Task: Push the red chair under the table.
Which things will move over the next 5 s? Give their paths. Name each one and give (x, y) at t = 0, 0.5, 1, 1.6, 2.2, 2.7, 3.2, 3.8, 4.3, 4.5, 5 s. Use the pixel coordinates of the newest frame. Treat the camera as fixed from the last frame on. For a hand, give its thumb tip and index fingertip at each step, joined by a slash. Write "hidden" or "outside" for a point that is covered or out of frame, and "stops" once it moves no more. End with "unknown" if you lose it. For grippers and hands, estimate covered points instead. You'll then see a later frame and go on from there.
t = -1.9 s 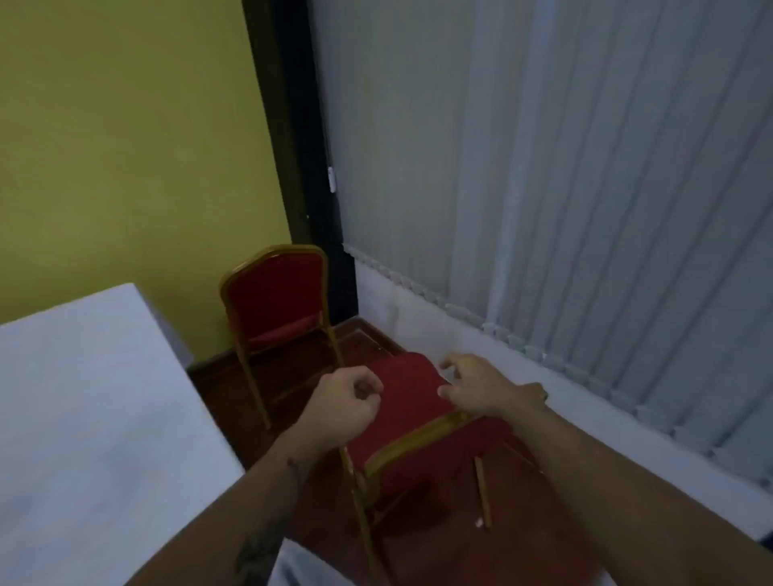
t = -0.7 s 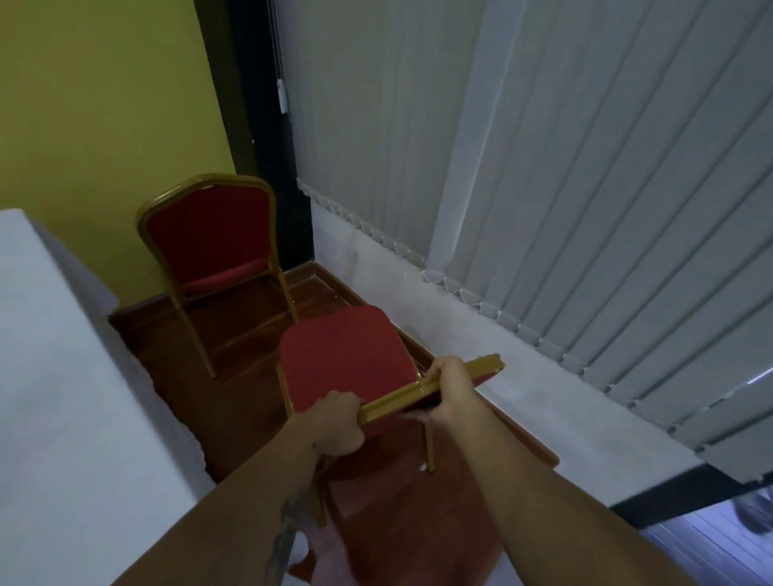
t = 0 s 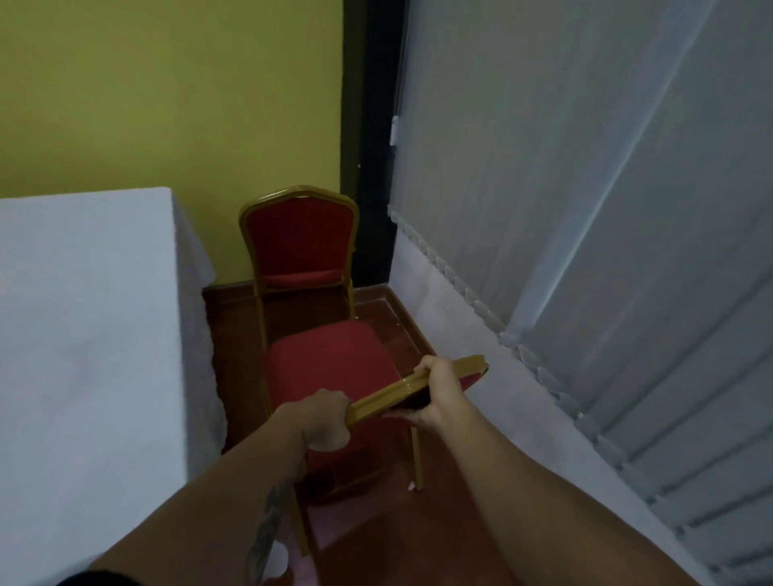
red chair with gold legs: (353, 387) (368, 374) (354, 375) (403, 352) (394, 349) (363, 334) (336, 300) (323, 291) (337, 285) (314, 197) (314, 197)
left hand: (339, 435)/(348, 431) (381, 425)/(376, 415) (379, 430)/(369, 414) (418, 398)/(401, 391) (421, 368)/(403, 370) (401, 345)/(384, 344) (365, 324)/(347, 326) (341, 316)/(318, 315) (327, 265)/(303, 263) (312, 232)/(298, 228) (314, 189)/(309, 186)
right hand: (408, 376)/(409, 373) (420, 347)/(412, 348) (412, 344)/(414, 347) (423, 318)/(415, 321) (398, 300)/(395, 303) (374, 282)/(370, 288) (335, 267)/(337, 273) (305, 264)/(302, 279) (309, 240)/(303, 241) (319, 216)/(306, 208) (339, 196)/(328, 185)

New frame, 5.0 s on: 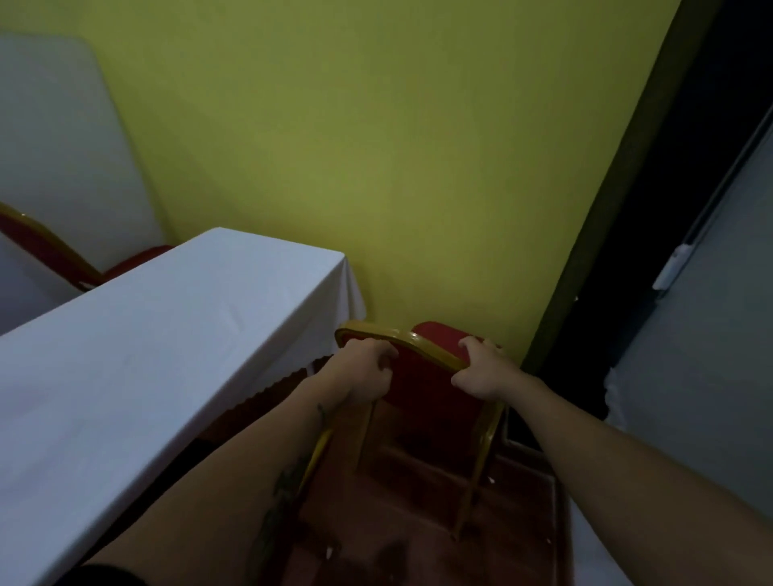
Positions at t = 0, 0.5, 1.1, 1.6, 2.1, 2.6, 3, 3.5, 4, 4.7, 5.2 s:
red chair with gold legs: (425, 387) (439, 367) (427, 378) (413, 388) (418, 389) (402, 391) (379, 402) (370, 383) (364, 365) (346, 351) (361, 355)
left hand: (386, 368)/(396, 352) (409, 344)/(407, 328) (419, 366)/(413, 369) (388, 402)/(394, 397) (395, 406)/(388, 405) (433, 429)/(421, 425) (443, 444)/(427, 431) (452, 399)/(430, 391) (429, 366)/(414, 364) (381, 361)/(372, 347) (362, 374)/(356, 368)
right hand: (455, 378)/(460, 344) (452, 380)/(433, 367) (475, 392)/(440, 383) (501, 399)/(487, 377) (462, 364)/(464, 381) (481, 383)/(481, 384) (471, 370)/(475, 375) (455, 333)/(460, 336) (428, 309)/(432, 313) (392, 298)/(387, 305) (398, 294)/(409, 285)

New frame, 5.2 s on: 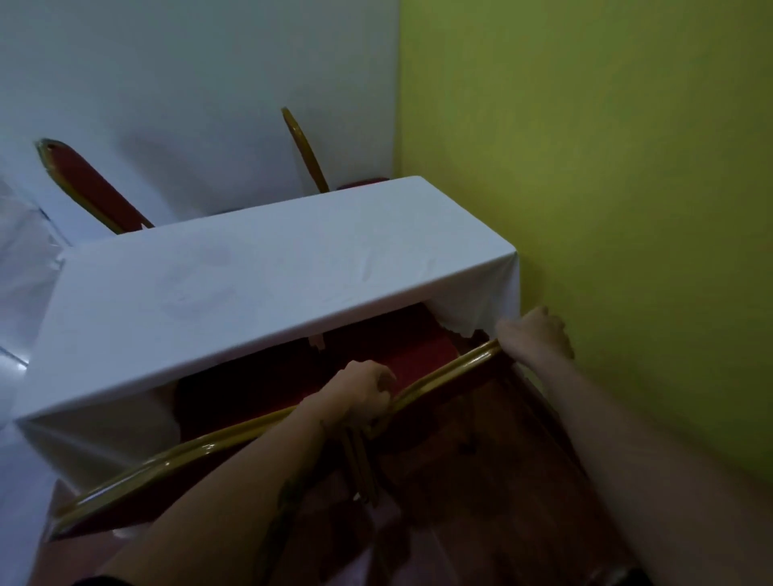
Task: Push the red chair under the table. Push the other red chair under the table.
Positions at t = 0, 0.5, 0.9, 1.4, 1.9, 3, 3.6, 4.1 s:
red chair with gold legs: (417, 369) (249, 212) stops
red chair with white legs: (103, 199) (103, 199) (103, 199) (103, 199) (103, 199) (102, 181) (117, 186) (140, 194)
left hand: (387, 391)/(395, 379) (58, 380)/(102, 362) outside outside outside (44, 143)/(57, 156) (76, 143)/(77, 145) (109, 141)/(109, 141)
right hand: (499, 327)/(530, 324) (211, 322)/(227, 308) outside outside outside (48, 176)/(64, 177) (53, 170)/(64, 173) (80, 166)/(105, 169)

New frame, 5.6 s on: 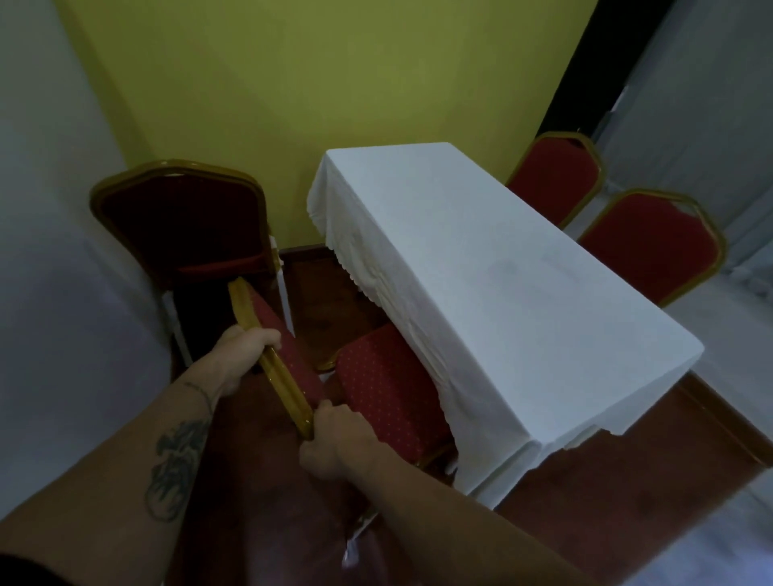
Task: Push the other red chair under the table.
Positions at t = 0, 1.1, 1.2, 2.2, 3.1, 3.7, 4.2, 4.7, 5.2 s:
red chair with white legs: (350, 393) (350, 362) (348, 364) (269, 309) stops
red chair with white legs: (199, 248) (199, 248) (199, 248) (212, 239) (237, 255) (256, 266) (264, 270) (285, 281) (304, 273)
left hand: (283, 348)/(283, 344) (312, 279)/(305, 292) (301, 265)/(297, 283) (161, 179)/(168, 166) (137, 195)/(157, 197) (135, 184)/(141, 196) (150, 195)/(140, 205) (163, 193)/(160, 194) (206, 173)/(205, 177)
right hand: (304, 443)/(326, 413) (308, 370)/(327, 354) (308, 326)/(328, 308) (211, 183)/(215, 163) (197, 208)/(200, 197) (195, 227)/(217, 224) (173, 232)/(190, 227) (157, 230)/(182, 216) (199, 213)/(216, 202)

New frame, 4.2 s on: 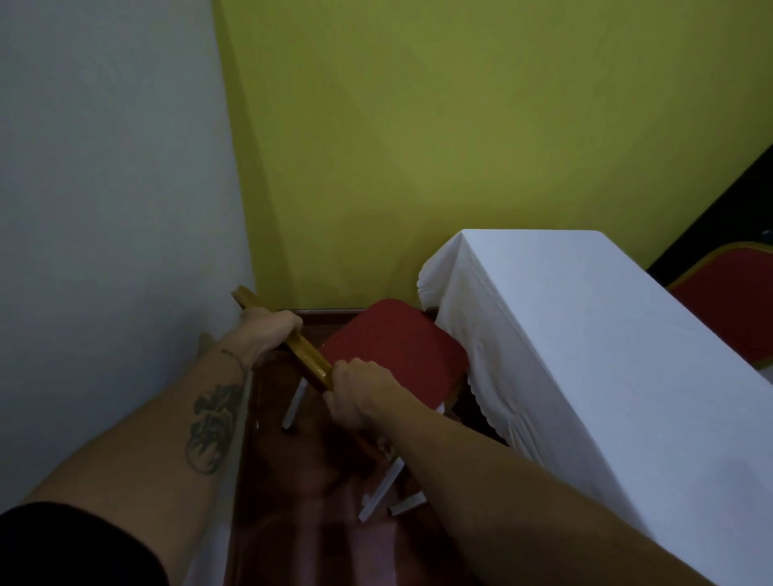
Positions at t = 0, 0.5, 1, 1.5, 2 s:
red chair with white legs: (368, 360) (390, 367) (414, 342) (445, 323) (438, 331)
left hand: (301, 328)/(280, 326) (313, 320)/(307, 317) (361, 287)/(355, 288) (412, 270)/(398, 260) (426, 302)/(389, 270)
right hand: (324, 394)/(341, 377) (306, 389)/(332, 359) (350, 351)/(368, 330) (399, 336)/(424, 300) (411, 340)/(429, 324)

